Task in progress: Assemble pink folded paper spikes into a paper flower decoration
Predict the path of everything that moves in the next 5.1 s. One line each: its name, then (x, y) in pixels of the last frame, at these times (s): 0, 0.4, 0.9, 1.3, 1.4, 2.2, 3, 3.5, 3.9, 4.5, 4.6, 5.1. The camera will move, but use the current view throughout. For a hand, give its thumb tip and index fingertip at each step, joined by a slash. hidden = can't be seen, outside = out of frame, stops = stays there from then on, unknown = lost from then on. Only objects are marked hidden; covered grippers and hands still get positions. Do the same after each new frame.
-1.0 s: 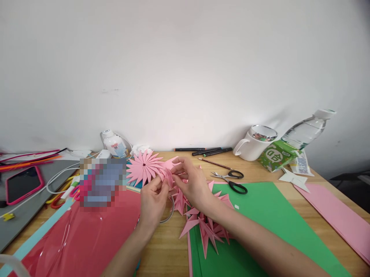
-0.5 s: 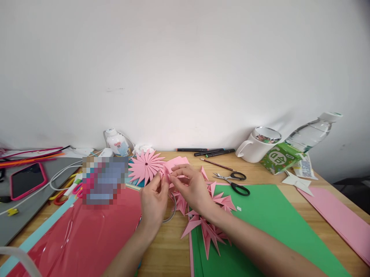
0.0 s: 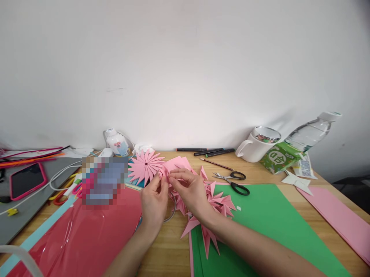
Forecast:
pink folded paper spike assembly: (164, 175) (164, 175) (165, 176) (166, 175) (166, 175) (156, 172) (160, 172) stops
left hand: (167, 178)/(165, 190) (166, 178)/(163, 191) (166, 178)/(163, 191) (168, 180)/(170, 189) (167, 180)/(170, 186) (158, 175)/(159, 185) (164, 174)/(159, 184) (160, 176)/(162, 187) (160, 177)/(164, 183) (162, 177)/(165, 185) (162, 178)/(165, 184) (161, 177)/(165, 178)
right hand: (170, 179)/(166, 178) (170, 179)/(165, 176) (171, 179)/(164, 177) (170, 179)/(167, 177) (169, 178)/(167, 178) (161, 173)/(159, 174) (170, 172)/(164, 173) (166, 176)/(164, 176) (164, 175)/(161, 174) stops

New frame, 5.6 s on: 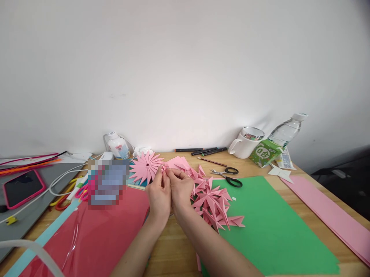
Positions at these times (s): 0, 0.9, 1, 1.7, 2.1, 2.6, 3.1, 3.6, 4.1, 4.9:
pink folded paper spike assembly: (164, 168) (166, 169) (166, 169) (166, 170) (169, 170) (172, 171) (169, 170) (166, 171) stops
left hand: (166, 174)/(169, 181) (168, 174)/(171, 178) (169, 174)/(171, 179) (169, 173)/(167, 186) (173, 173)/(170, 187) (174, 173)/(172, 180) (171, 174)/(169, 187) (167, 175)/(170, 183) stops
right hand: (167, 169)/(167, 171) (169, 167)/(170, 177) (170, 167)/(171, 179) (171, 170)/(171, 171) (178, 173)/(173, 171) (182, 178)/(172, 176) (176, 172)/(173, 167) (171, 173)/(167, 171) stops

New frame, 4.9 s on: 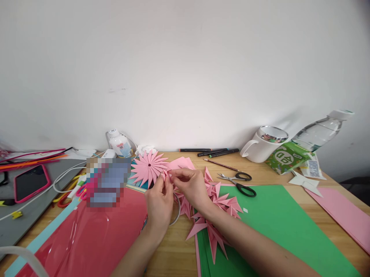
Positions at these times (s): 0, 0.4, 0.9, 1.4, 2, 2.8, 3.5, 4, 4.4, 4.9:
left hand: (168, 180)/(168, 194) (168, 180)/(167, 193) (168, 180)/(167, 194) (169, 179)/(168, 192) (168, 179)/(167, 193) (168, 179)/(168, 193) (168, 179)/(170, 190) (168, 179)/(168, 192) (167, 179)/(167, 193) (169, 180)/(171, 185)

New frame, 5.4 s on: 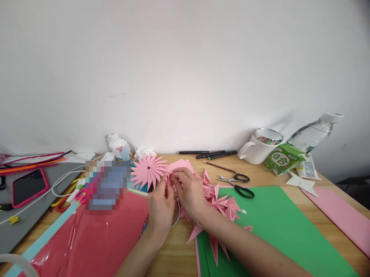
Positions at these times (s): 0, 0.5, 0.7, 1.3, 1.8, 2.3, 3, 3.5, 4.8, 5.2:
pink folded paper spike assembly: (168, 178) (166, 176) (168, 177) (170, 177) (172, 177) (173, 175) (171, 174) (174, 175) (178, 177) (178, 177)
left hand: (168, 184)/(173, 182) (171, 178)/(171, 184) (174, 177)/(173, 179) (178, 179)/(175, 177) (180, 180)/(177, 177) (179, 179)/(176, 176) (178, 179)/(177, 174) (180, 180)/(179, 181) (188, 185)/(184, 186) (188, 185)/(183, 186)
right hand: (175, 178)/(169, 180) (188, 167)/(183, 166) (185, 167)/(177, 167) (177, 176)/(175, 173) (176, 176)/(180, 177) (174, 175)/(181, 178) (190, 165)/(187, 165) (223, 178)/(224, 173) (231, 169)/(224, 168) (230, 179)/(224, 179)

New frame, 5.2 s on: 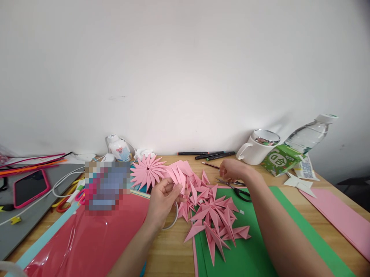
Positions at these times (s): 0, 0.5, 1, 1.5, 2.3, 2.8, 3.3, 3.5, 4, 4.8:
pink folded paper spike assembly: (176, 178) (176, 178) (177, 178) (177, 179) (174, 177) (173, 174) (172, 175) (171, 175) (172, 177) (166, 177)
left hand: (185, 186)/(181, 186) (186, 186)/(181, 187) (186, 186)/(182, 187) (186, 185)/(182, 189) (181, 183)/(182, 181) (178, 182)/(179, 179) (175, 182)/(178, 185) (172, 182)/(175, 191) (171, 186)/(175, 194) (164, 184)/(167, 193)
right hand: (228, 180)/(223, 180) (228, 181)/(223, 180) (227, 180)/(224, 181) (218, 177)/(220, 175) (192, 161)/(193, 162) (175, 175)/(182, 151) (177, 175)/(183, 150) (177, 166)/(181, 156) (177, 180)/(177, 178) (173, 181)/(167, 173)

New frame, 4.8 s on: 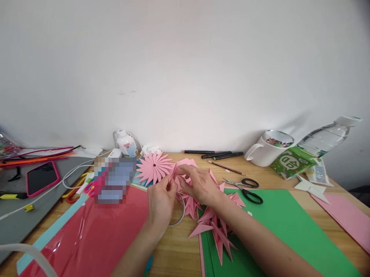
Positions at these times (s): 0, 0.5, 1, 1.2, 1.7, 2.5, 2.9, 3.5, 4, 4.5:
right hand: (182, 178)/(175, 170) (184, 179)/(174, 177) (183, 180)/(175, 180) (182, 179)/(175, 181) (182, 180)/(176, 183) (183, 179)/(176, 181) (180, 181)/(177, 182) (179, 182)/(173, 181) (185, 176)/(175, 176) (186, 175)/(178, 177)

